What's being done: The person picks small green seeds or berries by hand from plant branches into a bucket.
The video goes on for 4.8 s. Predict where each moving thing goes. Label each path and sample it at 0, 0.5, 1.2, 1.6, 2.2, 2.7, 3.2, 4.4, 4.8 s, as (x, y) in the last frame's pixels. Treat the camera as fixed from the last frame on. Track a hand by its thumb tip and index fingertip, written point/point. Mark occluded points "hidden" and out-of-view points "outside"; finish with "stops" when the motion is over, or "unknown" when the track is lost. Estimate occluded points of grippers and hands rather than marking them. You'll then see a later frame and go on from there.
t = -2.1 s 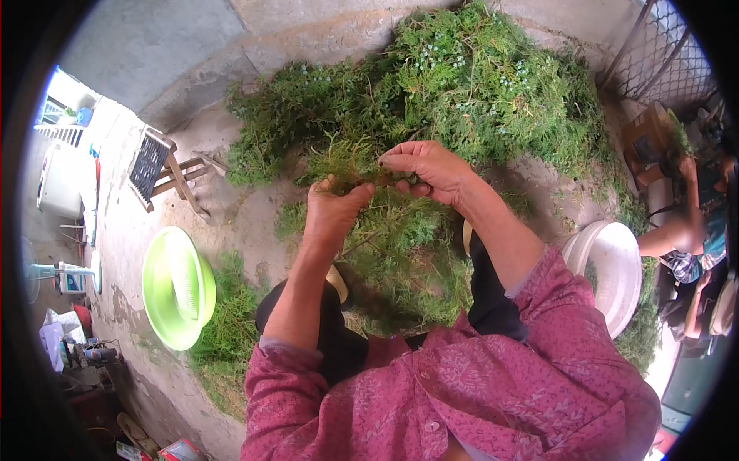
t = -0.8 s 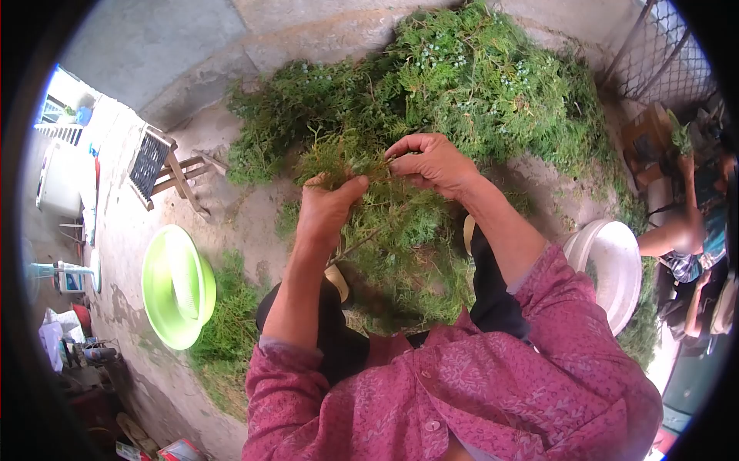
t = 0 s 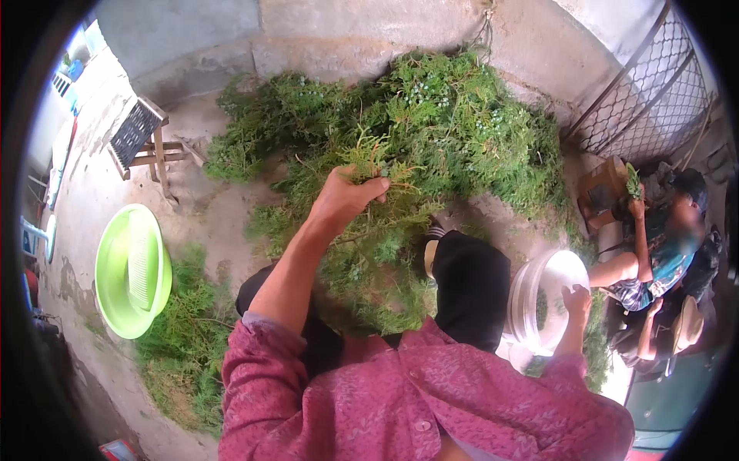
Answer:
green cypress branch with thin stem: (372, 210) (370, 225) (380, 237) (377, 242) (353, 194) (325, 170) (315, 171) (185, 309) (188, 369)
left hand: (386, 181)/(380, 182) (392, 203)/(387, 206) (377, 238)/(386, 218) (379, 234)/(384, 224) (329, 163)/(326, 158) (258, 134)/(257, 129) (249, 129)/(252, 129) (244, 147)/(215, 132) (214, 147)/(189, 138)
right hand: (567, 287)/(575, 286) (419, 189)/(419, 169) (391, 230)/(385, 221) (395, 220)/(394, 212) (527, 197)/(521, 200) (559, 277)/(573, 269) (498, 219)/(503, 209) (198, 281)/(185, 250) (351, 181)/(357, 174)

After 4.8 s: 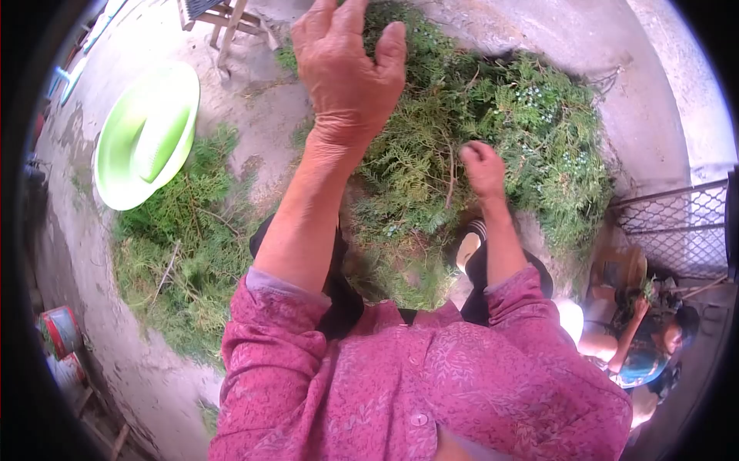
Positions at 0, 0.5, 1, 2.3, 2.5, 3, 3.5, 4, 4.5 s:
cypress branch with long woody stem: (421, 167) (423, 165) (460, 144) (448, 152) (441, 154) (490, 171) (486, 168) (497, 185) (494, 191)
left hand: (400, 30)/outside (441, 45)/(424, 15) (447, 46)/(431, 23) (469, 96)/(460, 102) (469, 100)/(453, 105) (499, 124)/(489, 129) (539, 139)/(540, 125) (528, 120)/(529, 116) (536, 135)/(535, 135)
right hand: (465, 150)/(469, 145) (440, 167)/(447, 166) (504, 143)/(507, 149) (569, 208)/(555, 189) (594, 182)/(594, 153) (542, 157)/(528, 169) (503, 162)/(495, 172) (547, 161)/(538, 150) (546, 156)/(538, 148)

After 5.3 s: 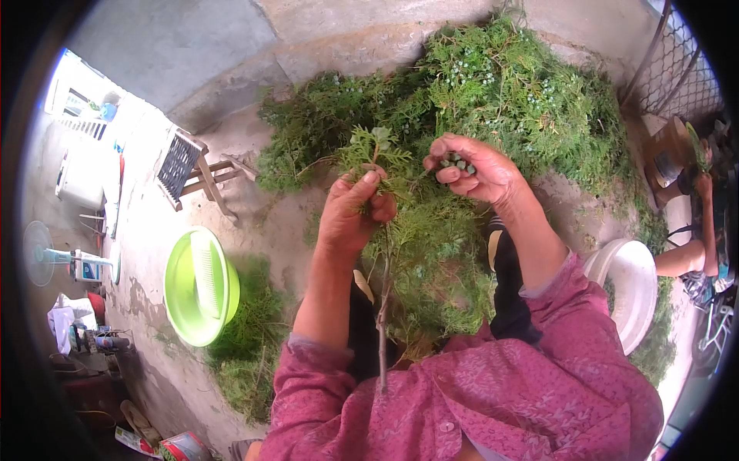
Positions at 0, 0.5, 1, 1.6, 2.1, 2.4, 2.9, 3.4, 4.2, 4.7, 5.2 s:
cypress branch with long woody stem: (395, 228) (407, 237) (400, 239) (398, 244) (397, 246) (395, 248) (398, 249) stops
left hand: (370, 174)/(378, 174) (403, 185)/(411, 186) (394, 193)/(398, 192) (397, 200)/(401, 200) (405, 206)/(405, 201) (405, 208)/(406, 203) (414, 219)/(416, 216) (406, 204)/(406, 199) (413, 205)/(414, 198) (412, 208)/(407, 185) (404, 209)/(400, 185)
right hand: (448, 135)/(442, 151) (423, 163)/(418, 155) (444, 143)/(443, 140) (414, 179)/(410, 164) (422, 175)/(422, 165) (425, 176)/(426, 168) (422, 160)/(422, 169) (425, 163)/(426, 159) (411, 201)/(403, 188) (415, 206)/(413, 197) (414, 183)/(408, 181)

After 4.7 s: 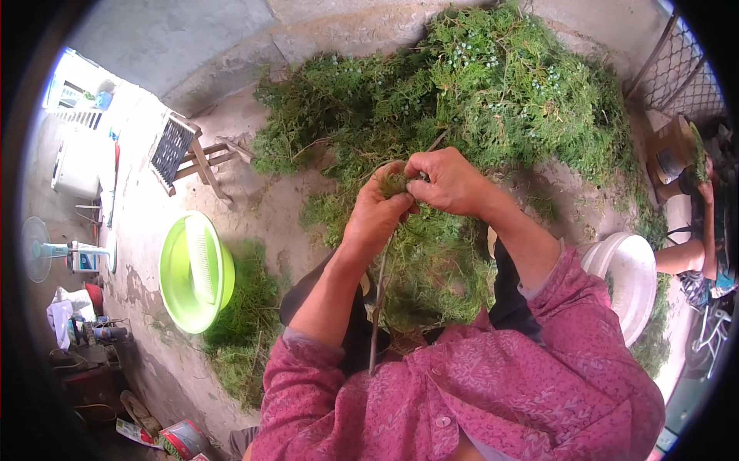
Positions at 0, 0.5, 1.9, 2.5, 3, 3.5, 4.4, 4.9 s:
cypress branch with long woody stem: (397, 235) (399, 232) (354, 212) (358, 212) (379, 206) (405, 152) (474, 98) (430, 111)
left hand: (412, 191)/(407, 167) (403, 192)/(399, 166) (316, 139)/(313, 121) (296, 136)/(291, 122) (342, 132)/(338, 110) (301, 132)/(314, 113) (272, 133)/(330, 100) (374, 168)/(405, 116)
right hand: (416, 189)/(413, 180) (416, 164)/(409, 162) (633, 276)/(643, 267) (494, 165)/(486, 166) (385, 181)/(391, 201) (407, 165)/(415, 162) (474, 89)/(472, 90) (432, 131)/(444, 119)

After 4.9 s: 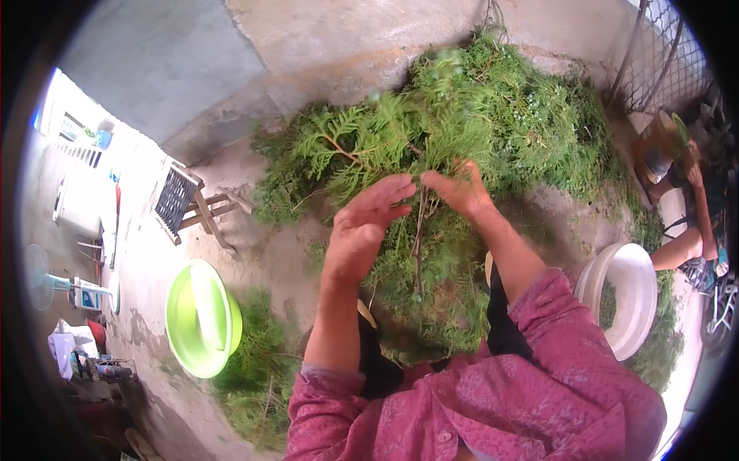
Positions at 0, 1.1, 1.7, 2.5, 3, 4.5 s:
cypress branch with long woody stem: (418, 161) (391, 224) (401, 237) (392, 247) (395, 248) (398, 252)
left hand: (371, 229)/(395, 176) (399, 205)/(389, 188) (407, 213)/(406, 202) (395, 220)/(396, 210) (401, 223)/(404, 215) (408, 230)/(412, 223)
right hand: (421, 181)/(432, 167) (401, 263)/(411, 258) (425, 182)/(418, 181) (414, 224)/(407, 207) (424, 200)/(424, 194) (445, 191)/(435, 184)

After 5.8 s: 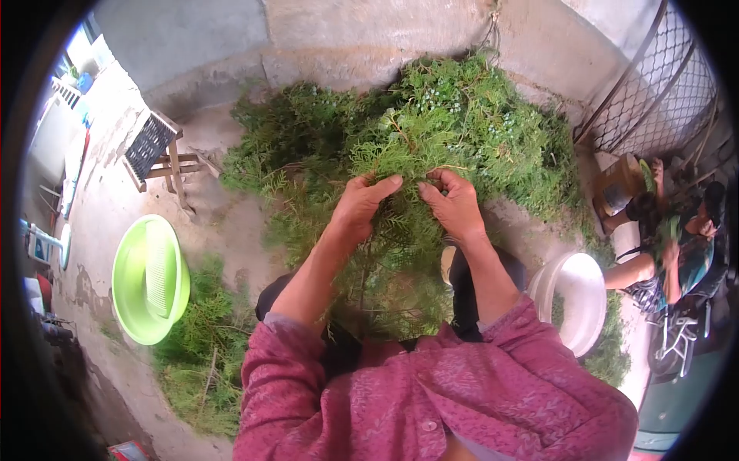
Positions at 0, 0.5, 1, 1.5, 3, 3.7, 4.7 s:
cypress branch with long woody stem: (387, 219) (371, 223) (370, 227) (372, 225) (384, 216) (375, 220) (371, 201)
left hand: (396, 176)/(400, 172) (383, 185)/(385, 173) (390, 194)/(394, 176) (392, 194)/(395, 176) (375, 171)/(373, 158) (360, 165)/(361, 156) (372, 169)/(367, 159)
right hand: (420, 185)/(423, 183) (435, 197)/(424, 198) (398, 201)/(403, 199) (437, 188)/(428, 196) (520, 228)/(519, 217) (429, 207)/(422, 195) (444, 256)/(422, 253)

